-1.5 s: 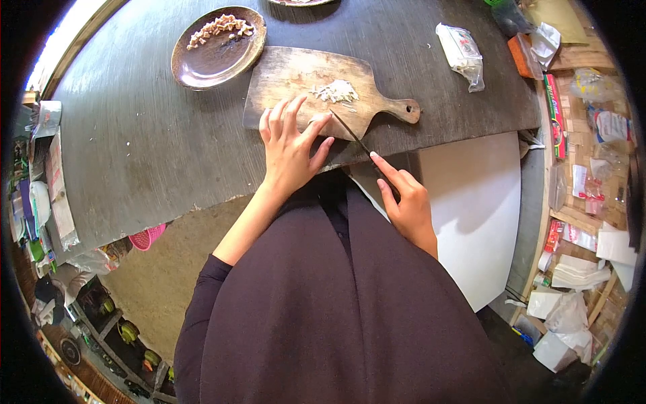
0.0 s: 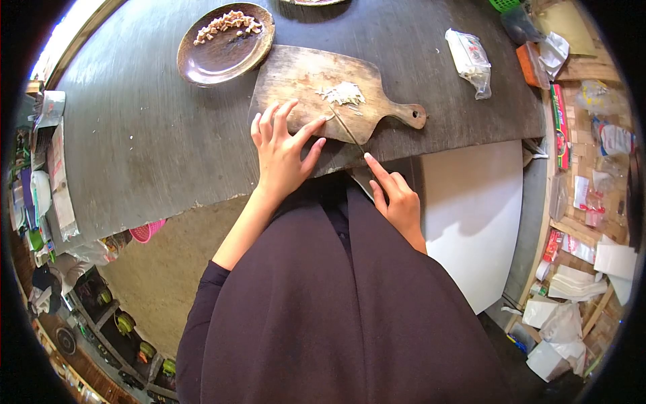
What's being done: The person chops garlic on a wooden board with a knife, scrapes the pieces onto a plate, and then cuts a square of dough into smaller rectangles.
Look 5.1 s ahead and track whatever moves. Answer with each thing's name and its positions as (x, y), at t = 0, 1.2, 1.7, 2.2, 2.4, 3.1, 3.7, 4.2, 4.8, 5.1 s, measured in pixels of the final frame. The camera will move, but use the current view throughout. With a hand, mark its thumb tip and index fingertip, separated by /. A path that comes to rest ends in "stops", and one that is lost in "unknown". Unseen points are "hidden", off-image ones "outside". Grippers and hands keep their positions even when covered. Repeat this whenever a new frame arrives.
kitchen knife with dark handle: (362, 150) (355, 149) (354, 149) (352, 149) (352, 154) (351, 156) (350, 155) (349, 155) stops
right hand: (370, 184)/(367, 156) (361, 178)/(357, 150) (360, 179)/(357, 152) (359, 181)/(355, 153) (358, 184)/(354, 156) (357, 185)/(353, 158) (356, 184)/(352, 156) (355, 184)/(350, 157) stops

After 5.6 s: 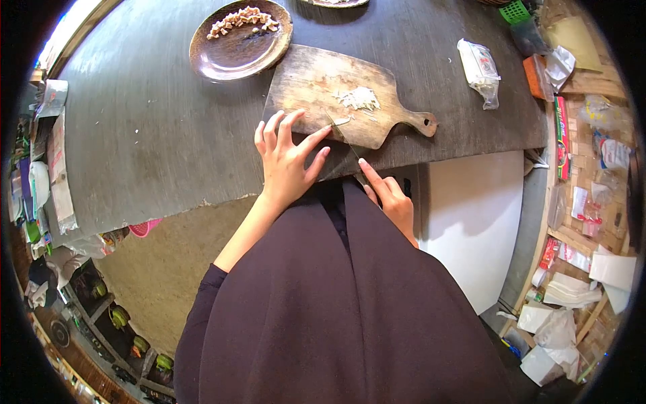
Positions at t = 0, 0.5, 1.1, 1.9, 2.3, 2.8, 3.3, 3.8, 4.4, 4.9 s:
kitchen knife with dark handle: (358, 159) (358, 157) (356, 157) (374, 160) (392, 134) (402, 106) (392, 106) (401, 92) (408, 93) (421, 48)
wooden cutting board: (337, 96) (337, 96) (337, 96) (337, 96) (337, 96) (337, 96) (337, 96) (337, 93) (344, 89) (324, 38)
pile of chopped white pieces: (359, 98) (359, 98) (359, 98) (359, 98) (359, 98) (359, 97) (359, 97) (359, 97) (369, 92) (349, 40)
left hand: (324, 151)/(326, 130) (324, 152)/(327, 131) (324, 153)/(325, 132) (311, 124)/(312, 103) (304, 125)/(307, 107) (385, 174)/(373, 177) (348, 170)/(350, 183) (363, 144)/(357, 143) (375, 130)/(365, 130) (360, 82)/(353, 83)
right hand: (363, 187)/(361, 161) (361, 187)/(359, 160) (361, 187)/(359, 161) (387, 186)/(380, 160) (404, 167)/(399, 139) (408, 133)/(423, 77) (410, 122)/(422, 66) (417, 116)/(432, 58) (423, 113)/(425, 62) (445, 70)/(437, 39)

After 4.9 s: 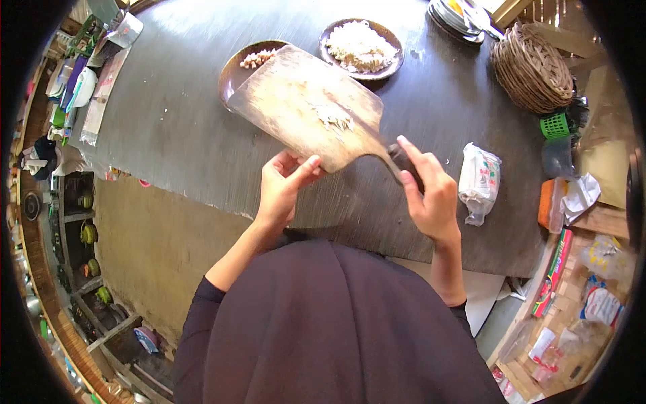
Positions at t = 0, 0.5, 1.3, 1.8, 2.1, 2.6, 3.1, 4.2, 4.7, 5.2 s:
kitchen knife with dark handle: (384, 143) (376, 96) (379, 73) (366, 83) (399, 69) (401, 80) (399, 78) (415, 158) (422, 206) (423, 201)
wooden cutting board: (309, 107) (311, 66) (312, 60) (311, 61) (313, 64) (305, 63) (303, 67) (328, 144) (335, 157) (339, 157)
pile of chopped white pieces: (332, 115) (348, 66) (359, 49) hidden hidden hidden hidden hidden hidden hidden
left hand: (315, 159)/(313, 157) (322, 102)/(319, 102) (326, 95)/(322, 91) (328, 98)/(323, 96) (326, 101)/(320, 101) (316, 102)/(311, 99) (313, 105)/(309, 100) (320, 199)/(318, 193) (324, 206)/(323, 202) (279, 200)/(288, 194)
right hand: (402, 172)/(404, 138) (400, 114)/(397, 92) (399, 91)/(397, 78) (390, 95)/(385, 81) (413, 85)/(411, 75) (417, 95)/(416, 86) (414, 90)/(413, 84) (411, 184)/(423, 180) (405, 228)/(418, 224) (406, 220)/(423, 216)

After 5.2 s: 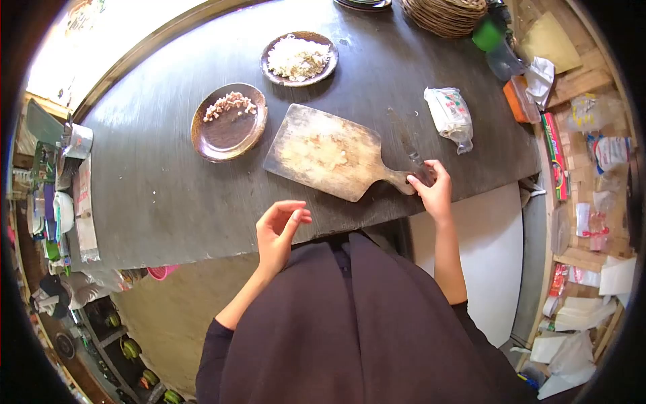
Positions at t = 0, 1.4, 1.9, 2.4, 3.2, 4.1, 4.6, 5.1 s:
kitchen knife with dark handle: (414, 155) (484, 146) (479, 150) stops
square sheet of dough: hidden hidden (450, 115) (455, 115) (456, 114) (417, 163) (335, 154) (327, 155)
left hand: (299, 209)/(304, 202) (452, 126)/(454, 121) (447, 125)/(456, 120) (454, 127)/(456, 123) (459, 127)/(462, 117) (404, 158)/(402, 142) (308, 156)/(303, 133) (310, 176)/(307, 163)
right hand: (409, 177)/(421, 166) (476, 165)/(490, 152) (469, 135)/(474, 129) (471, 131)/(477, 123) (470, 125)/(471, 121) (445, 162)/(441, 141) (369, 151)/(366, 127) (471, 165)/(485, 156)

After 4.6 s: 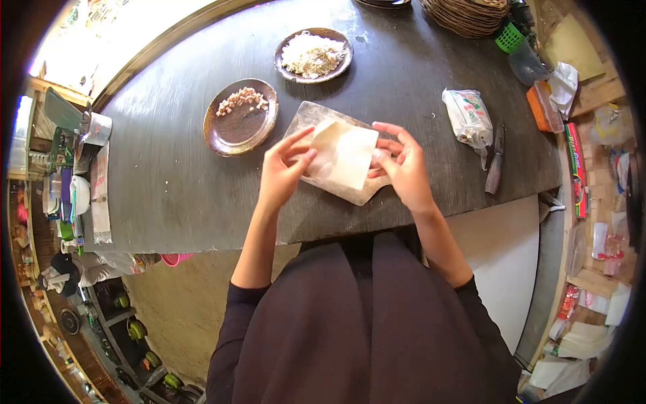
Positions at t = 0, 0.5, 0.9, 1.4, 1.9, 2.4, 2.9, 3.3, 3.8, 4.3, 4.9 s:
kitchen knife with dark handle: (498, 157) (498, 155) (496, 156) (401, 143) (360, 145) (356, 131) (364, 125) (372, 132) (396, 120) (371, 145) (359, 161)
square sheet of dough: (342, 155) (335, 155) (335, 152) (335, 152) (335, 152) (338, 155) (341, 151) (327, 153) (338, 156) stops
left hand: (312, 155)/(310, 131) (315, 176)/(313, 162) (398, 192)/(406, 175) (377, 177)/(381, 163) (322, 182)/(320, 167) (327, 149)/(317, 126) (352, 159)/(339, 133) (365, 159)/(366, 135) (329, 165)/(322, 169) (313, 176)/(306, 159) (338, 179)/(329, 160)
right hand: (376, 153)/(375, 128) (489, 173)/(504, 165) (488, 174)/(504, 168) (402, 165)/(409, 145) (380, 161)/(377, 145) (372, 152)/(373, 134) (377, 147)/(378, 132) (389, 147)/(388, 133) (404, 147)/(409, 126) (388, 173)/(386, 145) (384, 182)/(368, 160)

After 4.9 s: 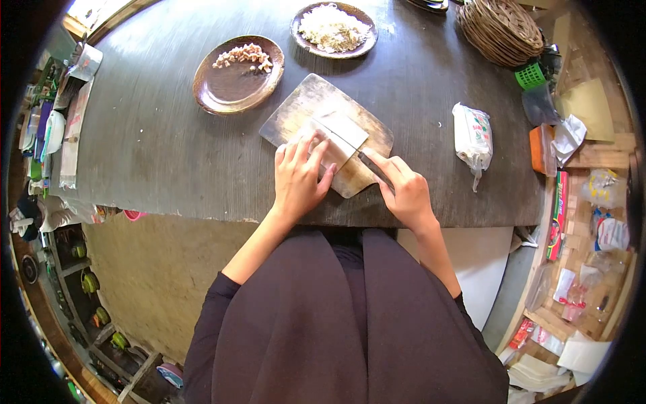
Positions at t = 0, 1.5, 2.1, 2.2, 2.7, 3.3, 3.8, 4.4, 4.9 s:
kitchen knife with dark handle: (358, 151) (346, 166) (343, 166) (342, 166) (345, 166) (357, 177) (366, 184) stops
left hand: (330, 166)/(326, 142) (315, 173)/(312, 155) (321, 162)/(312, 152) (320, 162)/(312, 152) (321, 161)/(311, 153) (321, 161)/(312, 153) (321, 159)/(314, 152) (310, 151)/(316, 123) unknown
right hand: (379, 180)/(369, 153) (367, 192)/(357, 163) (361, 192)/(354, 165) (361, 192)/(354, 166) (363, 192)/(355, 164) (374, 204)/(367, 175) (379, 210)/(374, 181) (379, 209)/(374, 181) (382, 213)/(378, 184)

